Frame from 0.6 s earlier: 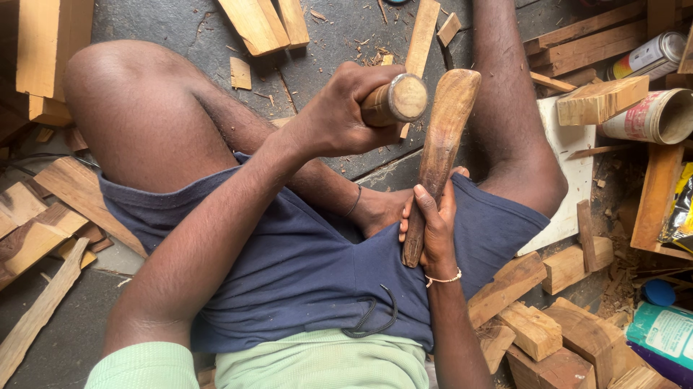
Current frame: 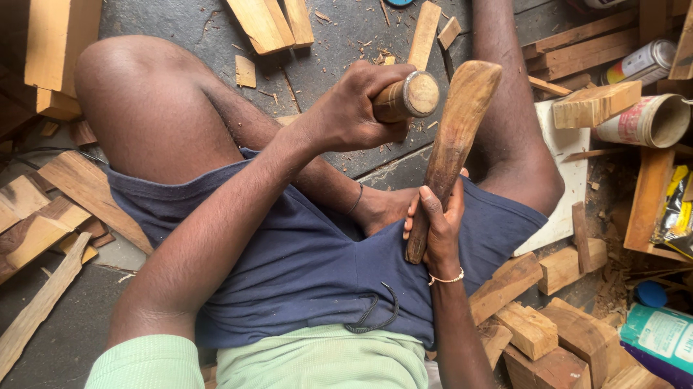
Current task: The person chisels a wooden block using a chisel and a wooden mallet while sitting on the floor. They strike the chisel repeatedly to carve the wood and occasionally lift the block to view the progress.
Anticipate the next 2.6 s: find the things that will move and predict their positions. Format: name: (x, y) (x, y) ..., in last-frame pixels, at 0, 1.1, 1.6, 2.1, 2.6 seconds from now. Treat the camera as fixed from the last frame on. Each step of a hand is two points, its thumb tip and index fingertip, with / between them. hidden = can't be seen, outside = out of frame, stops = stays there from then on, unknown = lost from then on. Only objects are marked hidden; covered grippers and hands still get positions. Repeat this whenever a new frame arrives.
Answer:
wooden mallet: (452, 151) (637, 151) (460, 138) (547, 177) (660, 227)
wooden-handled chisel: (400, 100) (397, 108) (389, 118) (395, 110) (392, 106)
right hand: (425, 187)/(436, 171) (488, 232)/(512, 192) (435, 223)/(468, 196) (541, 248)/(562, 195) (557, 210)/(559, 179)

